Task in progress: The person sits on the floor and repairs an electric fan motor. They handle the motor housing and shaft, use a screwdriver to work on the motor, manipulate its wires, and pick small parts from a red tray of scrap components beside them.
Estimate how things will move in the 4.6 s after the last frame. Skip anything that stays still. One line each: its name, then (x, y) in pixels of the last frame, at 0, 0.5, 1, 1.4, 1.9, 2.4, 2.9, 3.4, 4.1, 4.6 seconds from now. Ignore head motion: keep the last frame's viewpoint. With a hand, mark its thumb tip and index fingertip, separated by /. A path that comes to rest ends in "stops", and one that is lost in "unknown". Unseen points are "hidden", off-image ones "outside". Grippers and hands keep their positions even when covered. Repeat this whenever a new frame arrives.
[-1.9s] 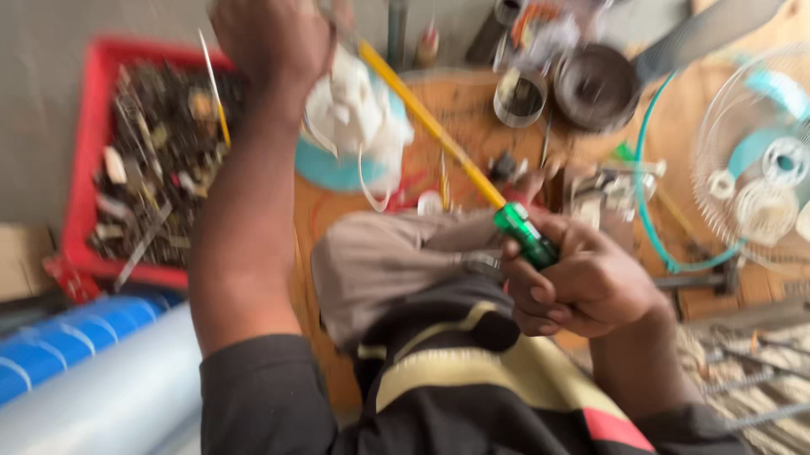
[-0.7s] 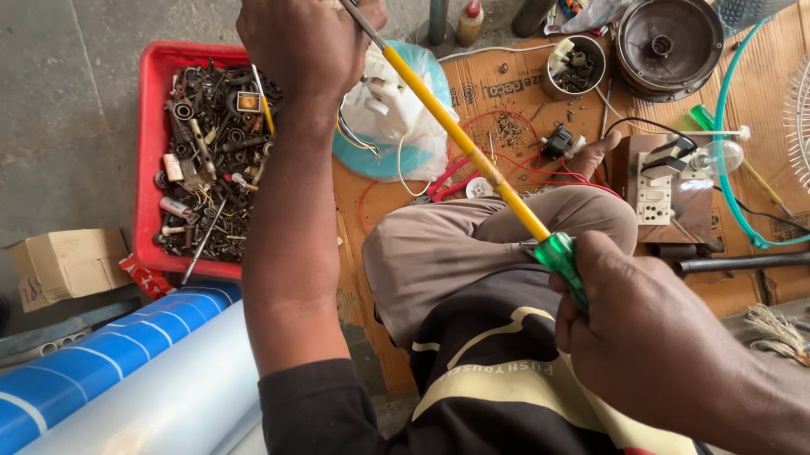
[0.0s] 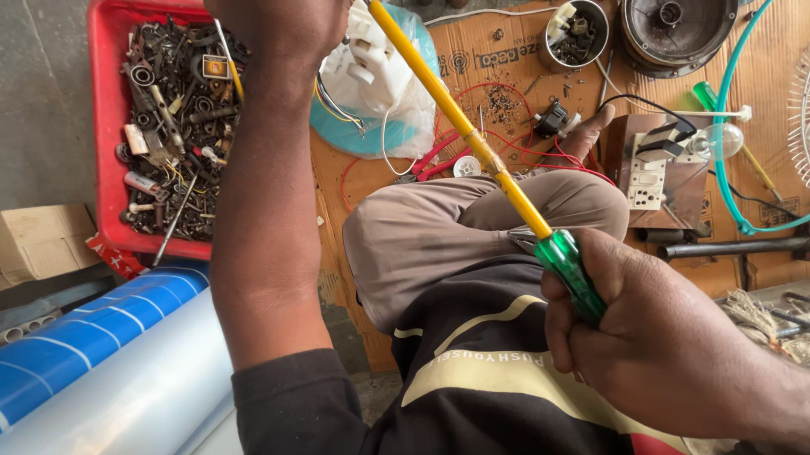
long yellow-shaft screwdriver: (475, 139) (479, 90) (542, 118) (512, 141) stops
green screwdriver handle: (570, 272) (579, 206) (603, 160) (578, 172) stops
red-handled combination pliers: hidden (571, 262) (571, 262) (571, 262) (571, 262) (571, 262) (571, 262) (571, 262) (561, 135) outside
right hand: (566, 341)/(565, 298) (564, 253)/(543, 218) (590, 174)/(599, 161) (529, 60)/(531, 61) outside outside outside (637, 212)/(632, 212) (566, 202)/(564, 183) (547, 10)/(448, 33)

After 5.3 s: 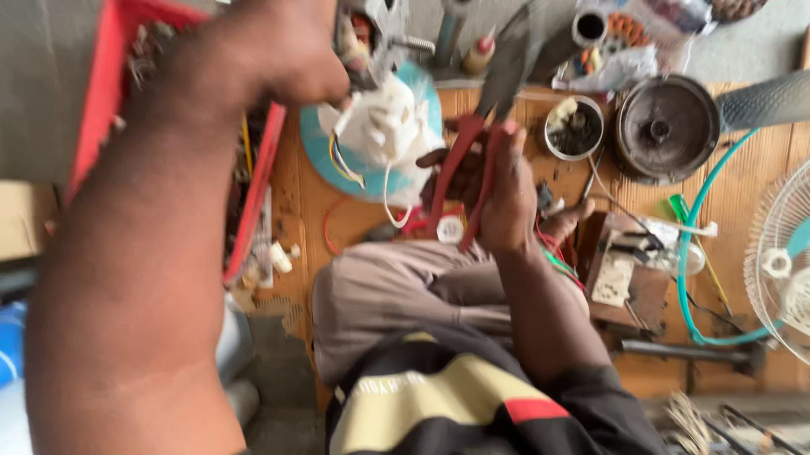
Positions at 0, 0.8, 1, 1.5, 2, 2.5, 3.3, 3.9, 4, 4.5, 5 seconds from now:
grey metal fan motor with shaft and wires: (364, 35) (374, 31) (366, 14) (365, 1) outside outside (411, 7) outside outside outside (332, 3)
red-handled combination pliers: (487, 133) (556, 139) (429, 145) (506, 273) (516, 336) stops
left hand: (338, 104)/(333, 35) (346, 94)/(330, 31) (350, 89)/(331, 27) (357, 72)/(327, 12) (373, 66)/outside (267, 66)/(259, 55) (280, 54)/(299, 95) (348, 127)/(370, 149) (347, 128)/(370, 150) (258, 54)/(284, 76) (341, 80)/(275, 7)
right hand: (518, 139)/(449, 136) (453, 139)/(400, 154) (475, 140)/(412, 160) (508, 280)/(504, 290) (497, 53)/(507, 7) outside outside outside outside (482, 79)/(483, 66) (587, 341)/(584, 338)

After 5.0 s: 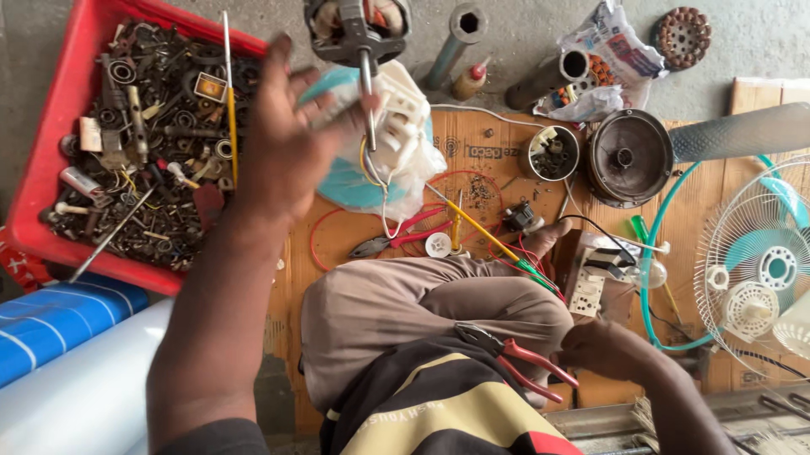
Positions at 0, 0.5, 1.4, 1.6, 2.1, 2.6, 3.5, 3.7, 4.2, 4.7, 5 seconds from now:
grey metal fan motor with shaft and wires: (358, 25) (360, 10) (317, 32) (347, 60) (454, 76) (489, 108) (366, 57) (337, 68) (288, 119) (310, 128) (317, 129)
long yellow-shaft screwdriver: (483, 233) (469, 221) (654, 276) (651, 266) (604, 210) (782, 260) (540, 213) (537, 222) (506, 214) (515, 233) (515, 233)
green screwdriver handle: (534, 274) (562, 257) (640, 208) (602, 114) (572, 165) (430, 163) (152, 159) stops
left hand: (366, 99)/(295, 23) outside outside (305, 25)/(330, 4) (393, 30)/(411, 22) (458, 8)/outside (375, 13)/(375, 1) (354, 26)/(353, 12) (324, 78)/(346, 86) (314, 151)/(269, 118) (244, 132)/(256, 123)
right hand: (562, 352)/(559, 349) (479, 242)/(481, 225) (719, 204)/(632, 219) (610, 230)/(672, 175) (593, 221)/(595, 221) outside (564, 230)/(557, 216) (551, 239)/(541, 221) (515, 232)/(520, 212) (529, 194)/(531, 186) (477, 108)/(477, 84)

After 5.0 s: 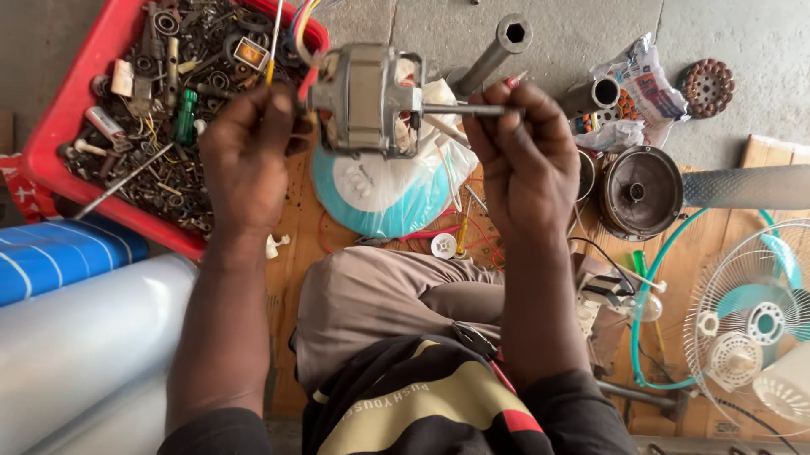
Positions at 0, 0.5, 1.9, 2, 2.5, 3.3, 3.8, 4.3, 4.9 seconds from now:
long yellow-shaft screwdriver: (520, 248) (520, 248) hidden hidden (467, 255) (463, 289) (468, 275) (521, 242) (535, 261)
green screwdriver handle: (185, 116) (185, 116) (197, 124) (199, 124) (278, 220) (385, 288) (414, 272) (492, 226) (493, 225)
left hand: (285, 98)/(297, 92) (304, 144)/(307, 141) (223, 131)/(194, 131) (219, 124)/(197, 125) (282, 234)/(291, 204) (371, 281)/(399, 274) (433, 289)/(429, 205) (240, 171)/(235, 165) (242, 90)/(227, 100)
right hand: (514, 113)/(518, 90) (520, 85)/(523, 54) (542, 269)/(553, 263) (570, 276)/(577, 269) (500, 276)/(492, 248) (489, 301)/(476, 297) (463, 294)/(455, 238) (505, 241)/(512, 225) (535, 266)/(544, 245)

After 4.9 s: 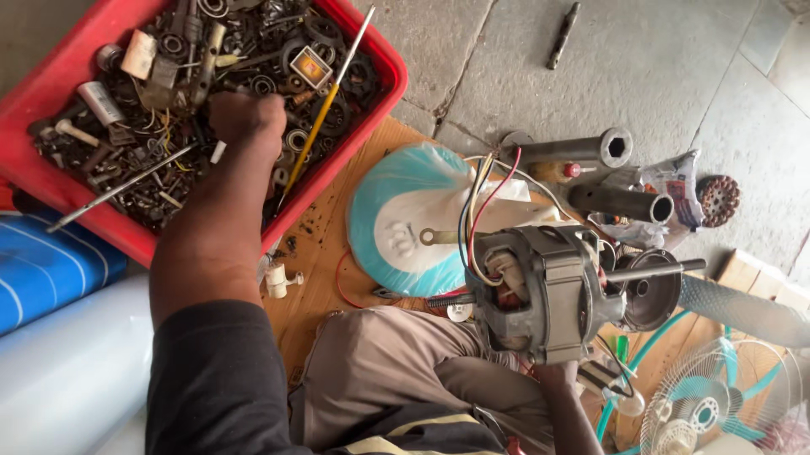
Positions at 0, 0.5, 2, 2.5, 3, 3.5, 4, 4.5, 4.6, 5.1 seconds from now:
grey metal fan motor with shaft and wires: (542, 291) (542, 291) (550, 289) (487, 256) (474, 232) (480, 212) (481, 202) (537, 186) (538, 177) (554, 214)
long yellow-shaft screwdriver: (543, 346) (563, 379) stops
short dark metal rod: (259, 104) (324, 285) (740, 337) (483, 282) (480, 298) stops
left hand: (275, 91)/(254, 96) (331, 287)/(323, 279) (536, 318)/(594, 239) (467, 295)/(526, 196) (386, 246)/(384, 225) (397, 221)/(396, 221) (398, 186)/(399, 209) (479, 268)/(472, 244) (454, 244)/(453, 217) (478, 223)/(483, 214)
right hand: (528, 334)/(541, 315) (440, 354)/(438, 317) (648, 328)/(613, 321) (472, 280)/(474, 282) (623, 229)/(639, 200) (612, 200)/(632, 192) (625, 205)/(639, 208) (464, 340)/(475, 319) (465, 346)/(463, 330) (631, 214)/(640, 193)

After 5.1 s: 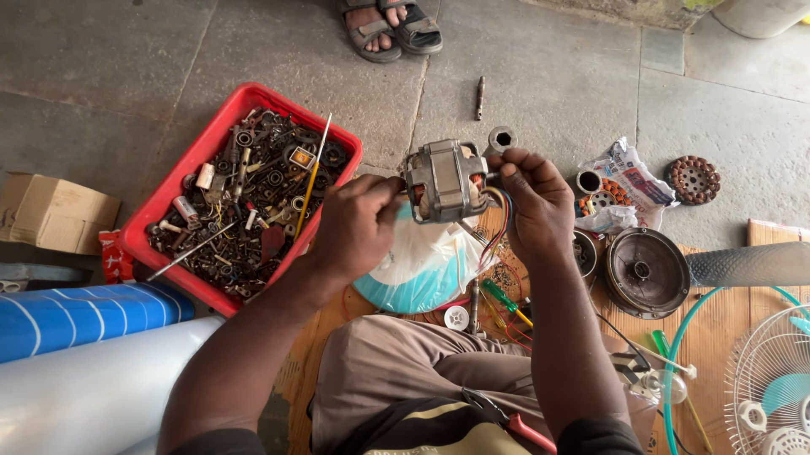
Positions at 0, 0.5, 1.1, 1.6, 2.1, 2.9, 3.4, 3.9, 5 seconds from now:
grey metal fan motor with shaft and wires: (445, 181) (443, 181) (453, 178) (458, 177) (454, 179) (445, 178) (442, 204) (484, 205) (464, 192)
red-handled combination pliers: (513, 422) (513, 422) (513, 422) (513, 422) (513, 422) (514, 442) (611, 309) (659, 334) (549, 405)
left hand: (393, 198)/(396, 193) (353, 211)/(352, 203) (352, 211)/(356, 212) (359, 202)/(364, 214) (355, 185)/(355, 198) (440, 230)/(423, 151) (462, 249)/(418, 138) (504, 247)/(479, 157) (493, 230)/(449, 151)
right hand: (511, 170)/(510, 154) (507, 166)/(514, 158) (516, 169)/(526, 149) (530, 166)/(546, 168) (546, 222)/(557, 213) outside (627, 353)/(590, 310) (666, 355)/(611, 293) (552, 416)/(545, 435)

